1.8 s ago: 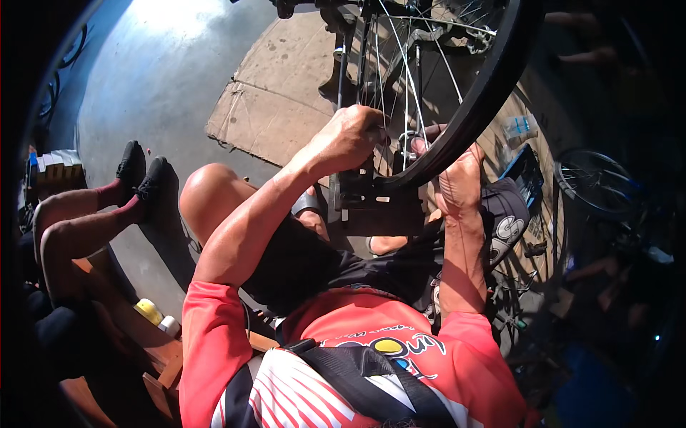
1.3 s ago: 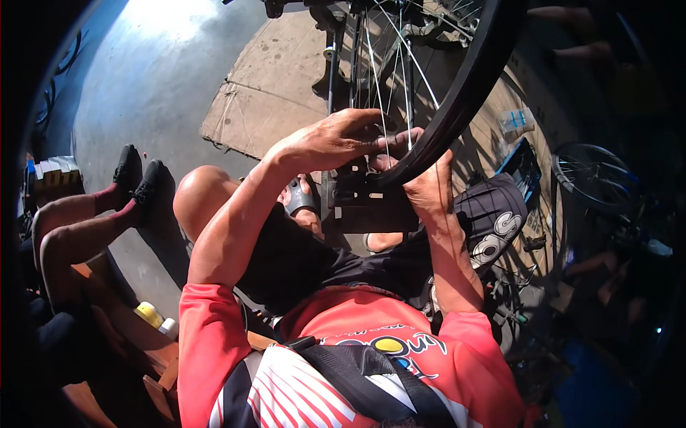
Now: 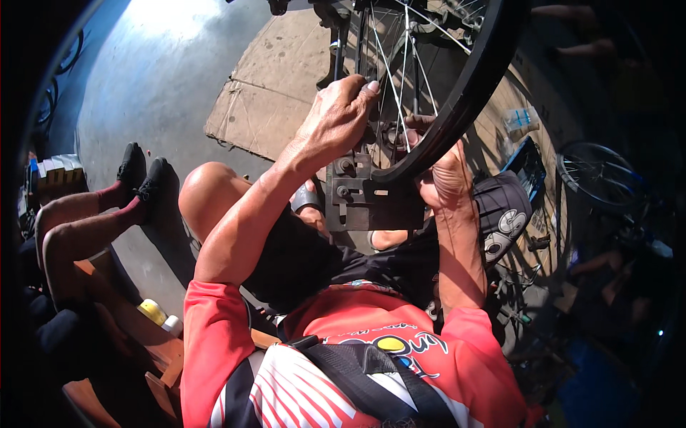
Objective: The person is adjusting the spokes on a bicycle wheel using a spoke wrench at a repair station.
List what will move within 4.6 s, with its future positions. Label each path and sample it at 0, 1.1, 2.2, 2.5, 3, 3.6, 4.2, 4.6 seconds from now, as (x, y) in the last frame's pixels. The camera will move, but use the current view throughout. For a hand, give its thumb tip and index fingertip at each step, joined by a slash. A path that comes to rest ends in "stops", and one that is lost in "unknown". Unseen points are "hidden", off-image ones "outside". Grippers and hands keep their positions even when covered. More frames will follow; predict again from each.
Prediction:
black spoked bicycle wheel: (439, 71) (444, 69) (439, 67) (441, 64) (442, 15) (412, 2) (422, 1) (420, 7)
small metal spoke wrench: (405, 140) (393, 152) (400, 152) (403, 148) (407, 134) (407, 138) (407, 143) (387, 147)
left hand: (382, 94)/(370, 105) (409, 145)/(396, 115) (410, 139)/(393, 117) (407, 114)/(390, 119) (406, 100)/(394, 116) (388, 138)/(385, 120) (385, 127)/(401, 115) (393, 134)/(398, 126)
right hand: (409, 130)/(410, 120) (397, 155)/(402, 128) (403, 150)/(405, 133) (410, 140)/(416, 129) (399, 138)/(408, 132) (393, 147)/(401, 130) (402, 147)/(408, 134) (385, 147)/(391, 123)

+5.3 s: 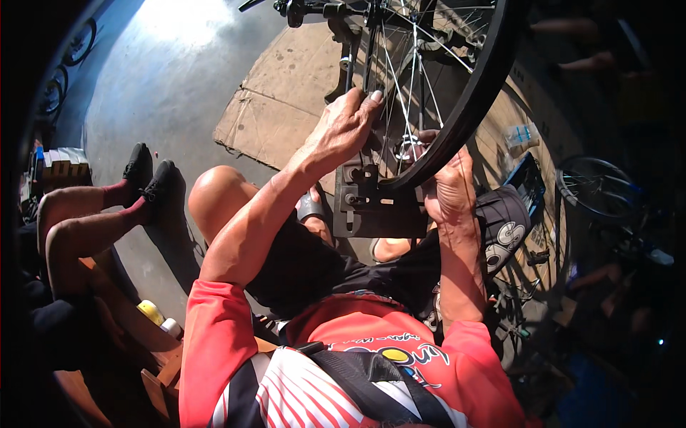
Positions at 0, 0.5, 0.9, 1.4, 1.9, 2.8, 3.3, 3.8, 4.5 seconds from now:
black spoked bicycle wheel: (439, 77) (446, 80) (447, 92) (451, 89) (436, 93) (450, 91) (446, 90) (450, 85) (448, 84)
small metal spoke wrench: (408, 148) (392, 165) (400, 155) (394, 164) (394, 164) (394, 163) (398, 166) (393, 168) (417, 144)
left hand: (380, 103)/(369, 107) (396, 142)/(391, 138) (408, 158)/(399, 138) (413, 142)/(401, 132) (412, 158)/(393, 138) (401, 129)/(392, 125) (407, 146)/(400, 142) (398, 151)/(391, 125) (414, 128)/(406, 128)
right hand: (411, 152)/(414, 134) (397, 163)/(398, 140) (401, 166)/(404, 145) (400, 153)/(411, 148) (404, 165)/(409, 149) (402, 161)/(404, 138) (406, 162)/(408, 148) (394, 164)/(401, 134) (431, 142)/(437, 130)

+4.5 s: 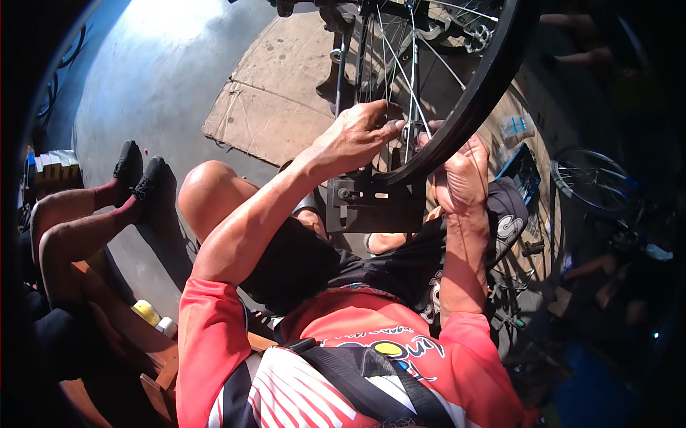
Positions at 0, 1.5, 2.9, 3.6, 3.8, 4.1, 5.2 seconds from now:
small metal spoke wrench: (412, 137) (379, 163) (393, 160) (400, 150) (385, 158) stops
left hand: (409, 120)/(400, 119) (404, 132)/(399, 136) (407, 140)/(387, 108) (410, 113)/(389, 94) (377, 108)/(370, 102) (396, 140)/(387, 121) (402, 143)/(397, 123)
right hand: (427, 135)/(433, 123) (380, 156)/(387, 149) (404, 153)/(408, 131) (404, 158)/(406, 125) (391, 159)/(394, 134) (391, 154)/(397, 132) (398, 155)/(399, 145)

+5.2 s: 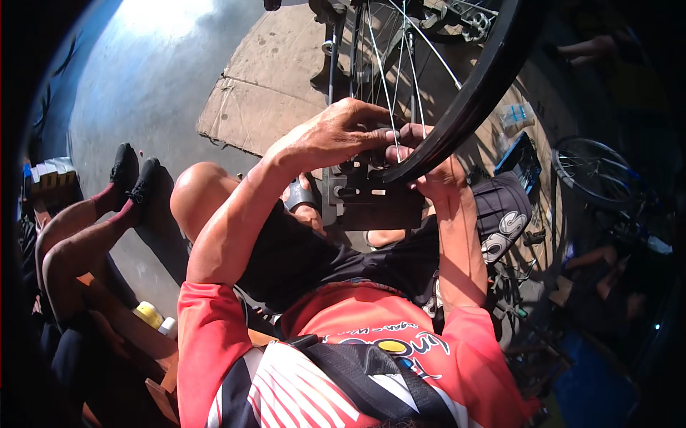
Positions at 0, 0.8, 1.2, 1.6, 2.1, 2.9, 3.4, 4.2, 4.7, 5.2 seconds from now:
black spoked bicycle wheel: (446, 71) (443, 70) (443, 71) (443, 68) (441, 72) (442, 67) (436, 46) (439, 66) (441, 80) (396, 69)
small metal spoke wrench: (384, 154) (387, 153) (389, 154) (397, 145) (381, 155) (397, 141) (388, 144) (383, 142) (420, 134) (416, 127)
left hand: (398, 138)/(393, 117) (393, 132)/(388, 117) (410, 138)/(395, 123) (400, 112)/(383, 102) (391, 130)/(376, 112) (386, 114)/(368, 90) (388, 105)/(378, 94) (403, 80)/(432, 3) (413, 86)/(452, 45) (345, 105)/(355, 95)
right hand: (395, 152)/(395, 141) (390, 149)/(398, 125) (397, 152)/(403, 130) (402, 152)/(400, 127) (392, 153)/(392, 121) (409, 136)/(412, 126) (392, 138)/(402, 138) (388, 151)/(390, 135) (391, 132)/(400, 121) (415, 127)/(419, 119)

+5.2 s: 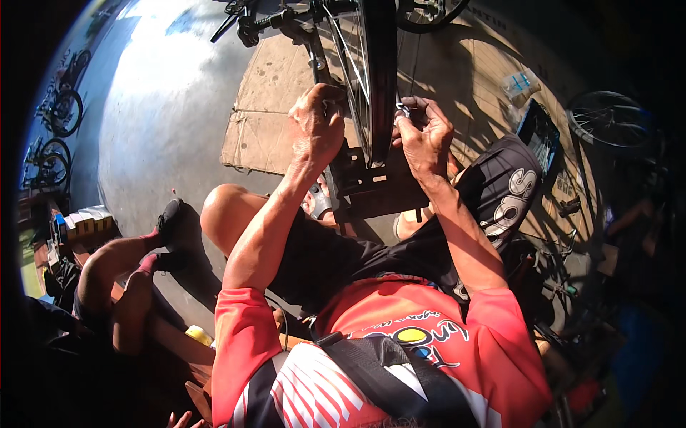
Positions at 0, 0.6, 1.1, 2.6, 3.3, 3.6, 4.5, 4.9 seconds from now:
black spoked bicycle wheel: (367, 64) (364, 60) (364, 61) (372, 64) (390, 47) (390, 51) stops
small metal spoke wrench: (402, 110) (399, 108) (399, 108) (403, 110) (380, 133) (368, 137) (376, 134) (377, 137)
left hand: (332, 107)/(338, 96) (336, 106)/(338, 89) (336, 104)/(339, 88) (359, 93)/(357, 89) (374, 106)/(368, 111) (374, 112)/(370, 116) (370, 111)/(368, 113) (374, 120)/(373, 103)
right hand: (401, 111)/(403, 103) (398, 112)/(400, 103) (397, 110)/(400, 102) (399, 110)/(402, 100) (386, 129)/(382, 116) (369, 133)/(374, 121) (384, 129)/(384, 116) (380, 137)/(381, 115)

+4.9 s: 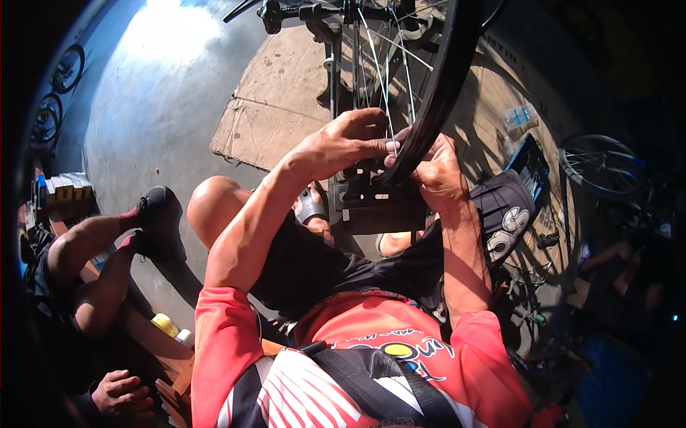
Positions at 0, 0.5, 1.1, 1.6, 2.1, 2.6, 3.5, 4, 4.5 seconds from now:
small metal spoke wrench: (387, 157) (388, 140) (377, 158) (387, 160) (406, 143) (379, 157) (403, 142) (380, 161) (385, 152)
left hand: (389, 141)/(387, 121) (383, 116)/(359, 128) (370, 121)/(378, 116) (401, 149)/(395, 139) (393, 123)/(383, 116) (388, 121)/(379, 116) (388, 118)/(368, 131) (386, 136)/(386, 128) (384, 142)/(385, 128)
right hand: (391, 158)/(395, 136) (405, 137)/(402, 127) (383, 152)/(392, 141) (394, 160)/(399, 138) (405, 143)/(409, 134) (377, 150)/(388, 137) (401, 143)/(407, 132) (382, 158)/(392, 139) (393, 145)/(399, 135)

